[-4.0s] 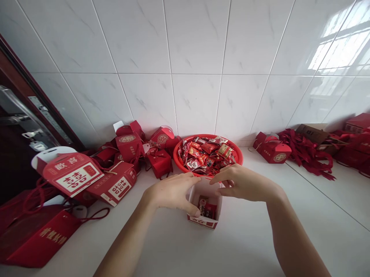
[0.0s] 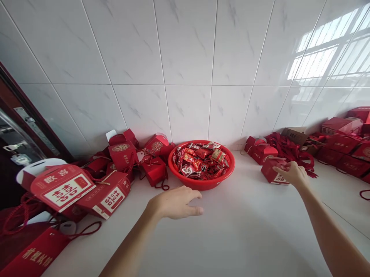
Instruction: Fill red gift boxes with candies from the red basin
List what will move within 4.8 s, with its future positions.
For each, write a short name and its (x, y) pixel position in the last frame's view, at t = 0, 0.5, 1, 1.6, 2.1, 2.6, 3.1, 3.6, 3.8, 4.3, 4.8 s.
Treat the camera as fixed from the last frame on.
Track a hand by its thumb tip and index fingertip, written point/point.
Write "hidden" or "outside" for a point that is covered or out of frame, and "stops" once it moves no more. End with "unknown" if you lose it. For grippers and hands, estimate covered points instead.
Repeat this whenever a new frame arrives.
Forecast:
red double-happiness gift box with cord handles: (58, 185) (58, 185) (58, 185) (58, 185) (67, 184) (100, 191) (199, 234) (198, 220) (193, 218) (195, 217) (195, 223)
left hand: (203, 210)/(201, 198) (202, 211)/(200, 198) (201, 209)/(200, 197) (157, 158)/(159, 154) (76, 165)/(71, 163) (102, 166)/(103, 164) (204, 241)/(211, 245) (203, 229)/(202, 224) (198, 227)/(186, 218) (203, 230)/(206, 199) (204, 228)/(207, 206)

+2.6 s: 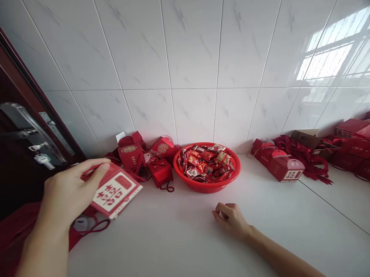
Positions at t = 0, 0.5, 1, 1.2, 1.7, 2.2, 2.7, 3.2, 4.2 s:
red double-happiness gift box with cord handles: (110, 190) (204, 238) (203, 224) (198, 221) (199, 220) (199, 226) (194, 219) (195, 218) (193, 216)
left hand: (112, 166)/(113, 164) (209, 245)/(216, 250) (208, 233)/(207, 227) (203, 230)/(191, 220) (208, 234)/(211, 203) (208, 232)/(212, 209) (185, 208)/(197, 207) (195, 205)/(209, 201) (193, 183)/(197, 181)
right hand: (215, 211)/(219, 219) (219, 246)/(207, 203) (217, 222)/(211, 201) (216, 223)/(211, 202) (217, 230)/(211, 200) (213, 240)/(205, 209) (214, 218)/(209, 203) (215, 198)/(208, 192) (201, 165)/(200, 163)

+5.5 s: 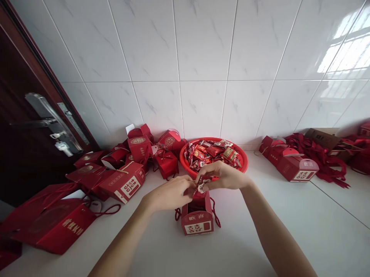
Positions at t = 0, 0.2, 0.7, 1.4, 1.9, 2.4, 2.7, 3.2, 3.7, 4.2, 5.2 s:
red double-happiness gift box with cord handles: (197, 214) (200, 217) (203, 207) (203, 204) (203, 201) (204, 200) (203, 201) (202, 200) (201, 206) (202, 206) (204, 199)
red wrapped candy: (201, 189) (199, 203) (201, 205) hidden hidden hidden hidden hidden hidden hidden hidden
left hand: (191, 195)/(199, 196) (185, 197)/(198, 201) (186, 194)/(214, 182) (186, 192)/(214, 178) (186, 190)/(213, 178) (188, 190)/(212, 177) (187, 190)/(213, 177) (188, 191)/(215, 178) (185, 191)/(208, 179) (187, 195)/(211, 180) (198, 201)/(204, 177)
right hand: (202, 191)/(198, 185) (202, 197)/(198, 201) (213, 202)/(205, 207) (209, 211)/(199, 205) (208, 209)/(199, 203) (208, 207)/(205, 209) (206, 199)/(202, 204) (208, 207)/(197, 204) (205, 195)/(197, 197) (211, 197)/(202, 200) (217, 192)/(216, 186)

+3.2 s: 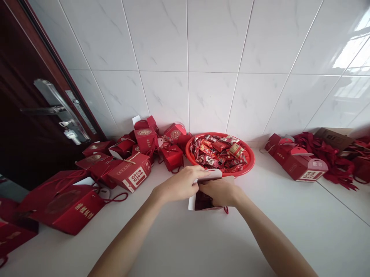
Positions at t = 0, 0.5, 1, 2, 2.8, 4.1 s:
left hand: (194, 184)/(222, 172) (192, 183)/(215, 173) (194, 188)/(218, 174) (205, 193)/(210, 171) (220, 211)/(206, 195) (211, 197)/(202, 186)
right hand: (213, 200)/(202, 197) (210, 189)/(202, 190) (216, 191)/(208, 193) (224, 186)/(222, 180) (220, 196)/(222, 194) (229, 197)/(229, 196)

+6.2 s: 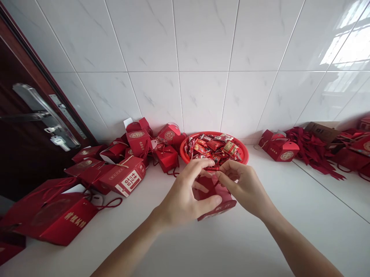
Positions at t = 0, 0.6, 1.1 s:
red double-happiness gift box with cord handles: (215, 197) (220, 202) (221, 203)
left hand: (219, 197)/(217, 164) (218, 196)/(221, 183) (216, 193)/(214, 196)
right hand: (215, 173)/(219, 179) (219, 184)/(223, 184) (219, 180)/(219, 174)

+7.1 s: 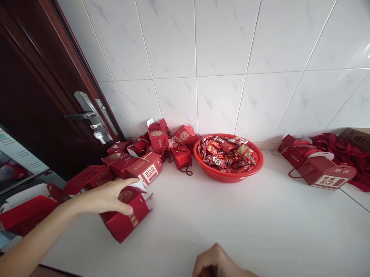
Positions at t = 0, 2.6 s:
red gift box with gold lettering: (126, 215) (217, 202)
left hand: (127, 205)/(138, 180) (219, 227)/(208, 178)

